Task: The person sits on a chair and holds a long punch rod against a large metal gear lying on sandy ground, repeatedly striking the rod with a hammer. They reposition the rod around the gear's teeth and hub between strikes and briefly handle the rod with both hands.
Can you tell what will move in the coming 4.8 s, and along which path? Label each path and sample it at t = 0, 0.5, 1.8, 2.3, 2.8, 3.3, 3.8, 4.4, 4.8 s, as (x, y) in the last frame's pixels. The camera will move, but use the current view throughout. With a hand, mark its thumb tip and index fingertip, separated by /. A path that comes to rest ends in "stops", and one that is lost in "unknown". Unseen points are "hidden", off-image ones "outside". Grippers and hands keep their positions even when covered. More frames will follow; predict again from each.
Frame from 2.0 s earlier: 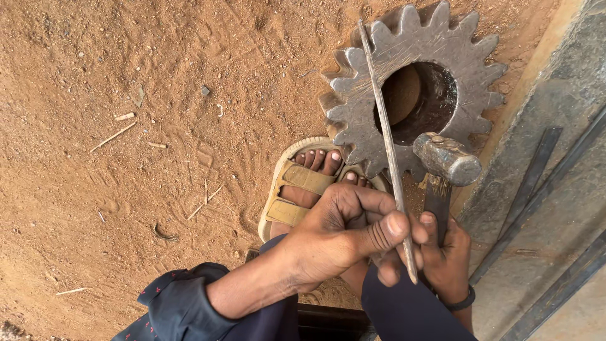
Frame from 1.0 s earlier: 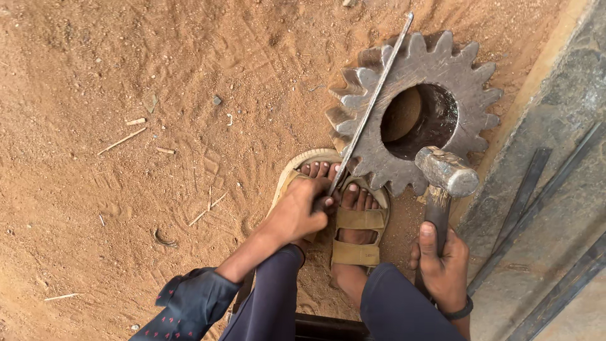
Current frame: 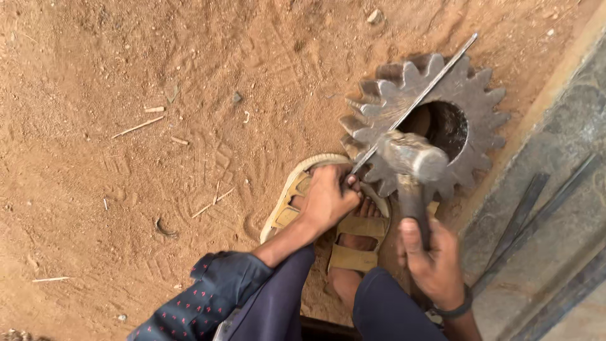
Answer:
thin metal rod: (409, 111) (402, 124) (348, 165) (330, 176) (326, 185) (325, 189) (385, 130) (440, 148) (449, 154)
hammer with dark wooden handle: (410, 182) (406, 187) (523, 284) (519, 270) (537, 279) (419, 202) (424, 208) (426, 196) (429, 192)
left hand: (352, 185)/(350, 183) (332, 195)/(332, 188) (278, 217)/(279, 222) (263, 232)/(263, 238) (265, 237)/(265, 232) (263, 236)/(262, 238) (349, 198)/(344, 207) (442, 214)/(456, 224) (450, 215)/(453, 234)
right hand: (407, 226)/(405, 234) (407, 232)/(409, 238) (464, 289)/(444, 273) (470, 278)/(457, 265) (479, 300)/(463, 270) (417, 238)/(409, 254) (416, 236)/(406, 250) (408, 240)/(396, 241) (410, 243)/(404, 230)

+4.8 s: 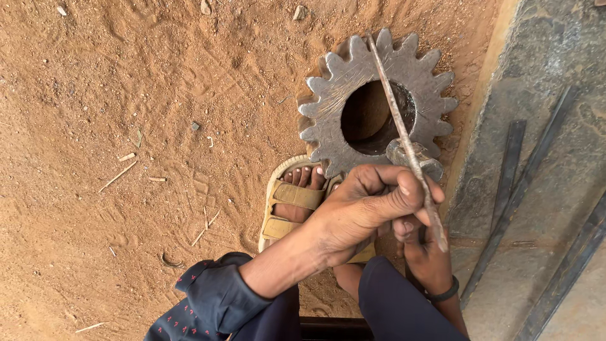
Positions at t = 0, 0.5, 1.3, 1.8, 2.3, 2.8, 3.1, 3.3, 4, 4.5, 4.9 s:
thin metal rod: (401, 129) (401, 133) (362, 96) (357, 37) (364, 97) (413, 151) (427, 157) (432, 159) (381, 146) (344, 126) (342, 121)
hammer with dark wooden handle: (417, 165) (416, 169) (408, 183) (397, 151) (399, 163) (415, 162) (408, 165) (406, 166) (403, 181) (412, 178) (423, 175)
left hand: (413, 191)/(427, 208) (415, 194)/(426, 209) (359, 159)/(368, 176) outside/(365, 22) (341, 131)/(358, 140) (407, 195)/(424, 207) (431, 203)/(446, 219) (435, 200)/(453, 216) (362, 209)/(368, 220) (297, 177)/(299, 178) (297, 173)/(292, 170)
right hand: (408, 221)/(402, 209) (405, 227)/(402, 206) (401, 215)/(400, 232) (403, 133)/(402, 143) (392, 187)/(390, 203) (408, 214)/(397, 208) (415, 216)/(398, 212) (413, 215)/(396, 211) (396, 214)/(396, 226) (405, 209)/(402, 223) (415, 208)/(414, 224)

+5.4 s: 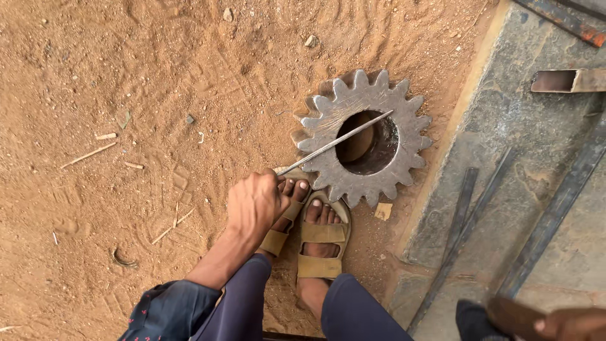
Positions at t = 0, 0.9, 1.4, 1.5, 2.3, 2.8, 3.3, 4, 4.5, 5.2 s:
thin metal rod: (329, 146) (351, 181) (386, 204) (388, 205) (365, 199) (331, 156) (332, 158) (332, 157) (334, 158) (362, 175)
hammer with dark wooden handle: (516, 317) (405, 206) (402, 207) (402, 209) (401, 211) (404, 205) (434, 188) (448, 167) (420, 173) (405, 217)
left hand: (280, 185)/(271, 188) (330, 233)/(341, 239) (388, 243)/(403, 255) (393, 244)/(409, 256) (353, 249)/(379, 251) (294, 205)/(296, 213) (291, 204)/(285, 210) (288, 208)/(277, 209) (293, 207)/(292, 212) (339, 235)/(346, 232)
right hand: (572, 331)/(528, 325) (394, 237)/(387, 251) (379, 248)/(385, 240) (376, 252)/(386, 236) (385, 239)/(381, 251) (392, 234)/(388, 247) (401, 210)/(402, 219) (418, 198)/(410, 209) (406, 215)/(397, 230) (391, 245)/(382, 261)

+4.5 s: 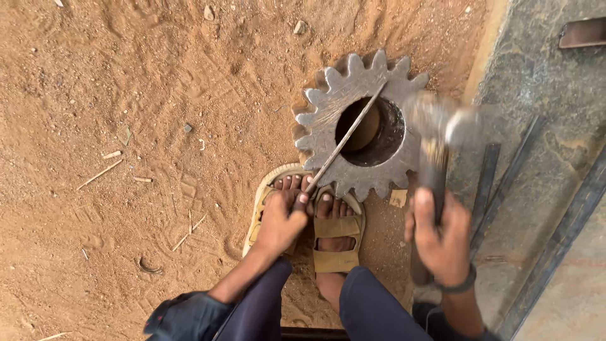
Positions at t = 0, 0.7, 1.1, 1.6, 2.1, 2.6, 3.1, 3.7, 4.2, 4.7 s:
thin metal rod: (343, 144) (371, 162) (408, 179) (317, 149) (306, 150) (303, 152) (305, 148) (305, 145) (314, 145) (314, 134)
hammer with dark wooden handle: (436, 152) (424, 199) (426, 196) (422, 199) (430, 195) (440, 187) (436, 171) (562, 172) (480, 130) (411, 171)
left hand: (305, 199)/(305, 203) (351, 228)/(359, 223) (416, 239)/(423, 235) (298, 224)/(297, 218) (262, 207)/(264, 203) (245, 203)/(248, 188) (243, 194)/(246, 174) (243, 183)/(246, 160) (255, 182)/(258, 155) (256, 179)/(256, 150)
right hand: (423, 198)/(415, 214) (411, 230)/(403, 246) (402, 238)/(398, 244) (406, 228)/(402, 245) (414, 227)/(409, 239) (430, 240)/(421, 241) (432, 229)/(429, 229) (469, 246)/(458, 230) (468, 194)/(459, 209) (410, 216)/(407, 224)

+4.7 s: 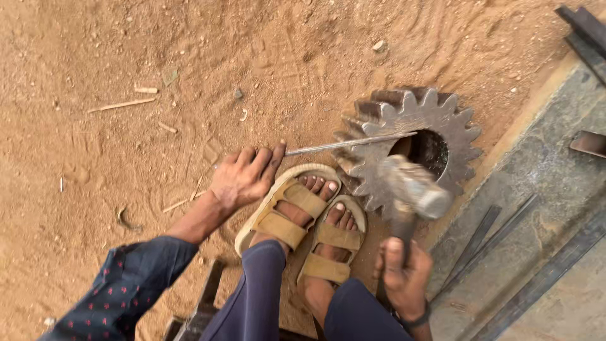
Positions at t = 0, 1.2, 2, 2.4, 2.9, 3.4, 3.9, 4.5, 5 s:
thin metal rod: (343, 145) (383, 132) (385, 120) (376, 179) (395, 189) (345, 146) (355, 147) (340, 164) (322, 174)
hammer with dark wooden handle: (406, 208) (438, 178) (407, 217) (397, 223) (389, 222) (388, 223) (450, 337) (512, 282) (513, 266)
left hand: (270, 168)/(284, 140) (323, 137)/(339, 111) (320, 164)/(325, 138) (360, 228)/(365, 229) (394, 231)/(406, 232) (310, 204)/(321, 207) (293, 200)/(293, 184) (285, 203)/(282, 204) (261, 215)/(261, 216)
right hand: (395, 248)/(387, 255) (426, 231)/(412, 245) (398, 250)/(388, 266) (384, 252)/(375, 267) (359, 263)/(362, 252) (374, 251)/(368, 270) (509, 331)/(477, 335) (436, 295)/(427, 281) (460, 287)/(439, 275)

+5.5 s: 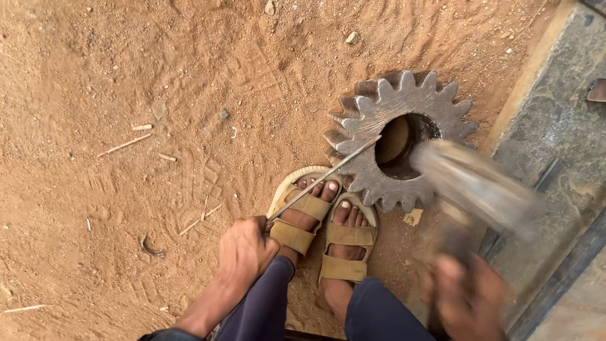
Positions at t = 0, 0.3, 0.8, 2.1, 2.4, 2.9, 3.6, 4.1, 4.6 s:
thin metal rod: (322, 179) (317, 185) (341, 157) (413, 151) (406, 158) (359, 136) (364, 131) (363, 140) (354, 153)
hammer with dark wooden handle: (461, 213) (400, 194) (407, 221) (392, 249) (396, 271) (392, 225) (396, 156) (393, 161) (392, 167)
left hand: (264, 231)/(264, 236) (258, 239)/(259, 240) (295, 212)/(302, 206) (417, 190)/(427, 189) (404, 198)/(404, 198) (316, 189)/(315, 202) (326, 179)/(318, 200) (313, 196)/(321, 190) (306, 206)/(304, 211)
right hand: (441, 267)/(431, 266) (398, 242)/(401, 236) (400, 253)/(398, 266) (383, 253)/(380, 276) (382, 255)/(378, 276) (388, 256)/(386, 270) (399, 216)/(398, 225) (394, 207)/(398, 216) (396, 213)/(396, 226)

